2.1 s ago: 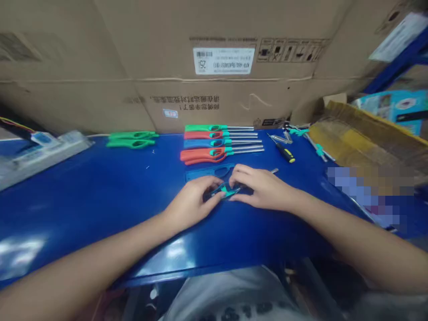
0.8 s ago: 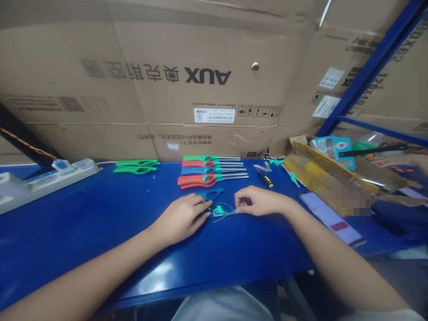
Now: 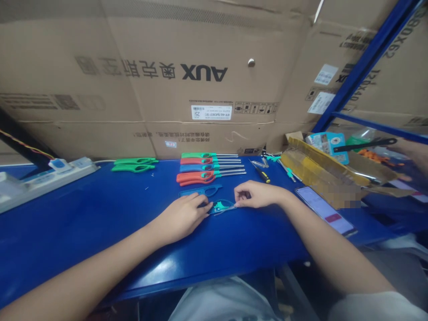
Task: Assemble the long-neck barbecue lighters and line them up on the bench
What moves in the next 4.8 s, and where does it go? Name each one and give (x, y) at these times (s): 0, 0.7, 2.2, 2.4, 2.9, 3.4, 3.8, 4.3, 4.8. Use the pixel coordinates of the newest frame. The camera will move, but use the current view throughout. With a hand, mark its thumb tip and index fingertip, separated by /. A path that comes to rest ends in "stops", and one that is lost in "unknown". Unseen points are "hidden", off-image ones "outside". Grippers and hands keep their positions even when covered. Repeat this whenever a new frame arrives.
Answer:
small clear gas tank: (258, 164) (258, 164) (207, 198) (207, 211) (207, 211) (208, 209) (206, 202) stops
left hand: (208, 214)/(213, 209) (204, 213)/(214, 205) (210, 198)/(211, 199) (213, 209)/(216, 209) (214, 210)/(217, 209) (215, 210)/(218, 207) (214, 199)/(214, 200) (214, 201)/(214, 204) (214, 202)/(215, 204)
right hand: (235, 207)/(240, 206) (265, 162)/(261, 162) (220, 200)/(216, 193) (219, 205)/(214, 197) (217, 209)/(217, 207) (220, 201)/(220, 205) (220, 216)/(219, 215) (219, 209)/(221, 207) (219, 208)/(218, 208)

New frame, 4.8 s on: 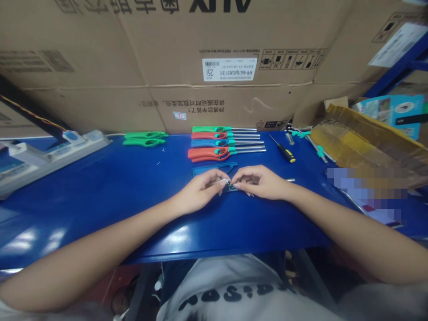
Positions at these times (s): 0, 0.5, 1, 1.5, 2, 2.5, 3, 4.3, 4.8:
right hand: (234, 187)/(232, 187) (234, 187)/(229, 185) (234, 187)/(232, 188) (235, 185)/(231, 187) (234, 181)/(231, 185) (232, 183)/(233, 186) (232, 178)/(228, 184) stops

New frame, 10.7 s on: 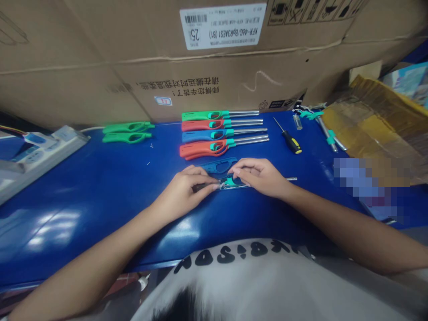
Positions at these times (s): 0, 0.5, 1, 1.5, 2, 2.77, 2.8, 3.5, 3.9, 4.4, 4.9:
left hand: (218, 187)/(221, 183) (216, 189)/(216, 185) (214, 189)/(218, 186) (214, 192)/(216, 187) (212, 190)/(213, 188) (209, 190)/(209, 190) (209, 190)/(209, 190) (206, 189)/(205, 187) (209, 189)/(208, 188) (210, 190)/(212, 187) (209, 190)/(212, 187)
right hand: (232, 173)/(230, 174) (232, 173)/(230, 175) (233, 177)/(227, 177) (234, 203)/(217, 193) (234, 204)/(218, 192) (235, 203)/(217, 193) (235, 203)/(217, 193) (236, 200)/(214, 191) (236, 199)/(214, 191) (237, 192)/(221, 186) (239, 186)/(226, 179)

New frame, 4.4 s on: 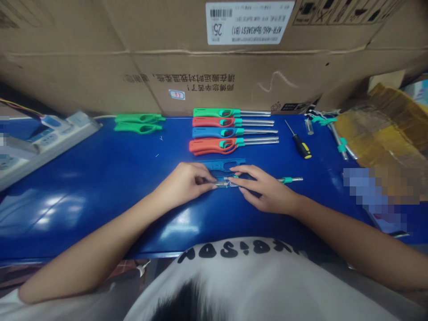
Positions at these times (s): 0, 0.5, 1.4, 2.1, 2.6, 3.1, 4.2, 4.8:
blue lighter cover shell: (220, 165) (220, 165) (220, 165) (220, 165) (220, 165) (220, 165) (231, 172) (227, 180)
left hand: (217, 186)/(219, 184) (216, 186)/(219, 183) (226, 195)/(237, 186) (226, 193)/(236, 186) (224, 190)/(234, 186) (224, 190)/(234, 187) (213, 169)/(217, 168) (214, 190)/(221, 179)
right hand: (243, 190)/(228, 183) (246, 185)/(234, 176) (246, 183)/(249, 182) (246, 183)/(248, 182) (255, 182)/(254, 182) (252, 178)/(256, 177) (247, 179)/(241, 161) (242, 186)/(238, 174)

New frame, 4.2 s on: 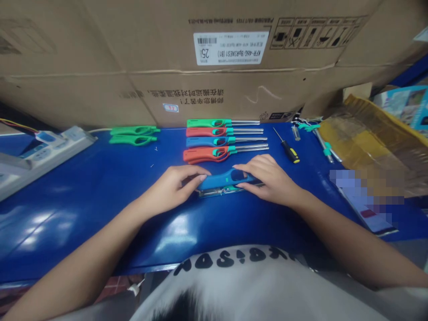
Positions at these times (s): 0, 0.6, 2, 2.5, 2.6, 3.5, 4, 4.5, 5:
blue lighter body with teal trigger and metal neck: (231, 189) (230, 188) (228, 184) (231, 178) (231, 182) (230, 187) (231, 183) (228, 175) (226, 180)
left hand: (206, 177)/(211, 176) (208, 198)/(215, 187) (215, 191)/(215, 182) (210, 181)/(216, 174) (217, 187)/(219, 171) (218, 195)/(217, 184) (214, 191)/(220, 181) (206, 185)/(212, 177) (218, 189)/(211, 197)
right hand: (239, 186)/(233, 168) (236, 193)/(231, 181) (237, 188)/(237, 181) (241, 178)/(242, 174) (241, 177)/(246, 178) (238, 190)/(234, 181) (240, 188)/(238, 176) (249, 174)/(248, 172) (243, 183)/(237, 177)

